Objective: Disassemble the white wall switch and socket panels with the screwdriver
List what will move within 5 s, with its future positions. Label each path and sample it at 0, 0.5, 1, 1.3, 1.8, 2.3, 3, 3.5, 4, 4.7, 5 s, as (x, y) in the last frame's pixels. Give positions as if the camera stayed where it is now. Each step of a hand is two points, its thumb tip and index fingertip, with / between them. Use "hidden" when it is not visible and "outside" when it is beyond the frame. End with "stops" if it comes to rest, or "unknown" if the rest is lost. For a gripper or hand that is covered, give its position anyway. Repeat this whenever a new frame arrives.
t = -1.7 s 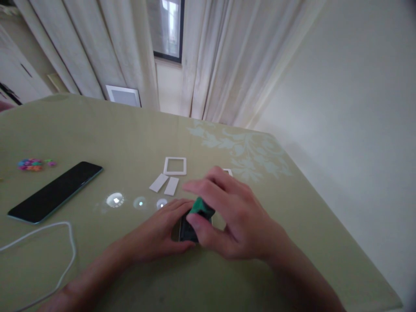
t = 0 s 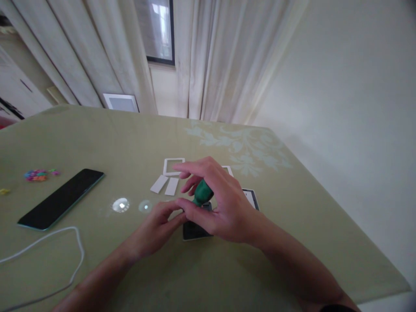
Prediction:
green and black screwdriver: (202, 193) (199, 194) (198, 197) (205, 189) (225, 184) (226, 186) (276, 184) (231, 184) (191, 199) stops
dark gray switch module: hidden hidden hidden (202, 221) (219, 221) (219, 228) (195, 195) (194, 231) hidden hidden hidden
white switch back box: hidden hidden hidden (200, 238) (200, 239) (199, 226) stops
left hand: (194, 213)/(192, 217) (195, 212)/(191, 219) (196, 216)/(191, 214) (193, 241)/(196, 208) (190, 238)/(197, 206) (194, 243)/(201, 207) (162, 182)/(170, 184) (154, 180)/(165, 202) (166, 190)/(172, 188) (168, 186)/(171, 193) (169, 187)/(169, 193)
right hand: (184, 199)/(172, 171) (181, 201)/(173, 170) (182, 201)/(172, 172) (200, 182)/(189, 159) (220, 170)/(215, 143) (221, 171)/(216, 144) (288, 149)/(303, 122) (210, 174)/(199, 159) (170, 201)/(166, 190) (173, 201)/(169, 198) (174, 202)/(170, 201)

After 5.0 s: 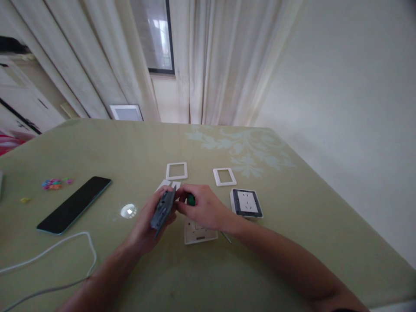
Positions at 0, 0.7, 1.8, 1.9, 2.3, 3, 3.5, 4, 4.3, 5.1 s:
green and black screwdriver: (192, 201) (193, 202) hidden hidden (217, 163) (326, 165) (387, 179) (393, 178) (368, 188) (215, 202)
dark gray switch module: (164, 210) (170, 214) (167, 194) (167, 193) (158, 179) (144, 176) (147, 177) stops
white switch back box: (200, 231) (200, 231) (200, 231) (200, 231) (200, 231) (200, 231) (205, 225) (194, 189) (189, 187) (189, 187)
white socket with dark rim and back box: (247, 204) (247, 204) (247, 204) (247, 204) (247, 204) (247, 204) (247, 204) (247, 204) (248, 205) (193, 221)
right hand: (176, 205)/(172, 203) (176, 204)/(175, 204) (178, 175)/(182, 170) (176, 173)/(180, 167) (196, 160)/(196, 163) (294, 123)/(278, 132) (373, 107)/(344, 129) (408, 93)/(358, 134) (397, 102)/(351, 169) (210, 171)/(220, 197)

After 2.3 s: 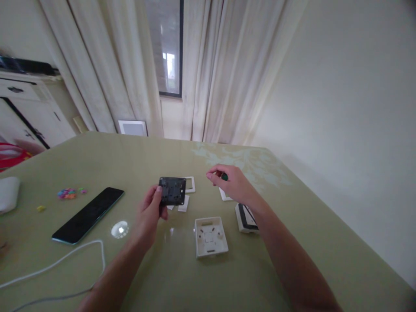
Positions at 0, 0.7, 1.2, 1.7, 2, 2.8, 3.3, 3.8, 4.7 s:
green and black screwdriver: (225, 178) (314, 180) (353, 190) (356, 190) (342, 196) (231, 210) (225, 207) (224, 208) hidden
dark gray switch module: (172, 191) (154, 188) (158, 190) stops
white switch back box: (211, 237) (211, 237) (215, 237) (202, 202) (197, 200) stops
white socket with dark rim and back box: (247, 218) (247, 218) (247, 218) (247, 218) (251, 219) (202, 235) (203, 235) (204, 235) (210, 251)
left hand: (165, 185)/(164, 188) (155, 195)/(154, 192) (204, 242)/(212, 214) (209, 215)/(214, 191) (257, 234)/(250, 208) (202, 250)/(205, 218) (205, 253)/(207, 218) (205, 253)/(208, 219) (199, 239)/(206, 238)
right hand: (207, 175)/(206, 177) (289, 150)/(278, 155) (336, 144)/(321, 156) (352, 139)/(331, 160) (346, 143)/(331, 183) (227, 183)/(233, 206) (229, 181)/(237, 204) (226, 186)/(234, 209) unknown

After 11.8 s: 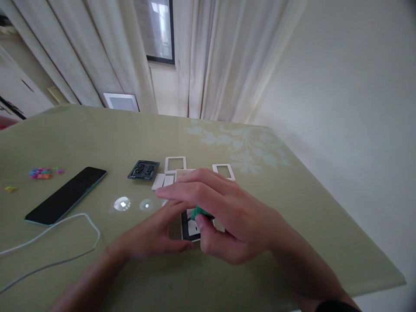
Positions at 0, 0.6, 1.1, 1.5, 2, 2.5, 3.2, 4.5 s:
green and black screwdriver: (200, 213) (205, 197) (189, 192) (196, 198) (185, 195) (189, 195) (198, 198) (201, 191)
right hand: (195, 215)/(160, 195) (173, 203)/(171, 169) (170, 205)/(164, 177) (170, 207)/(165, 175) (167, 209)/(167, 173) (166, 214)/(168, 174) (168, 214)/(169, 173) (173, 204)/(171, 173)

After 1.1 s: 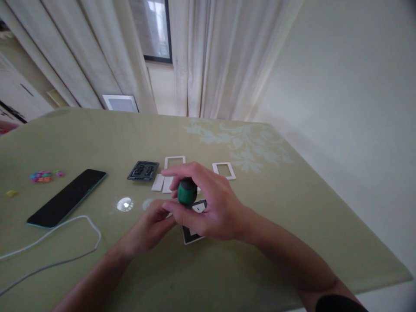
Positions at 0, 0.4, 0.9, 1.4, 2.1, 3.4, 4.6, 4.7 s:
green and black screwdriver: (187, 192) (195, 198) (184, 195) (187, 195) (196, 198) (199, 191) (225, 180) (233, 178)
left hand: (189, 212)/(182, 221) (190, 212)/(186, 216) (192, 213)/(187, 209) (189, 213)/(189, 209) (187, 210)/(188, 216) (187, 212)/(183, 215) (185, 219)/(186, 222) (184, 220)/(184, 222)
right hand: (168, 205)/(161, 177) (168, 207)/(162, 175) (165, 209)/(164, 173) (164, 215)/(165, 174) (167, 214)/(166, 173) (171, 205)/(168, 173) (202, 174)/(206, 149) (212, 167)/(215, 145)

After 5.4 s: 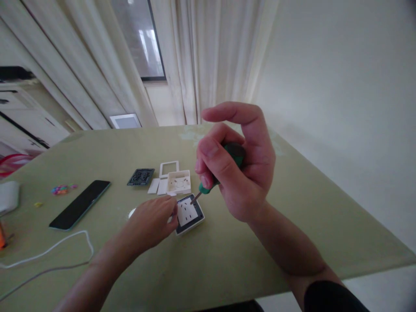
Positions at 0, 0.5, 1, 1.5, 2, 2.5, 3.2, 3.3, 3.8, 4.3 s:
green and black screwdriver: (218, 172) (268, 179) (280, 169) hidden hidden (257, 167) (236, 170) (234, 170) (228, 171) (226, 167)
white socket with dark rim and back box: (188, 214) (187, 215) (186, 215) (183, 216) (183, 217) (183, 217) (183, 216) (183, 216) (180, 216) (178, 214)
right hand: (200, 145)/(210, 120) (265, 121)/(294, 87) unknown

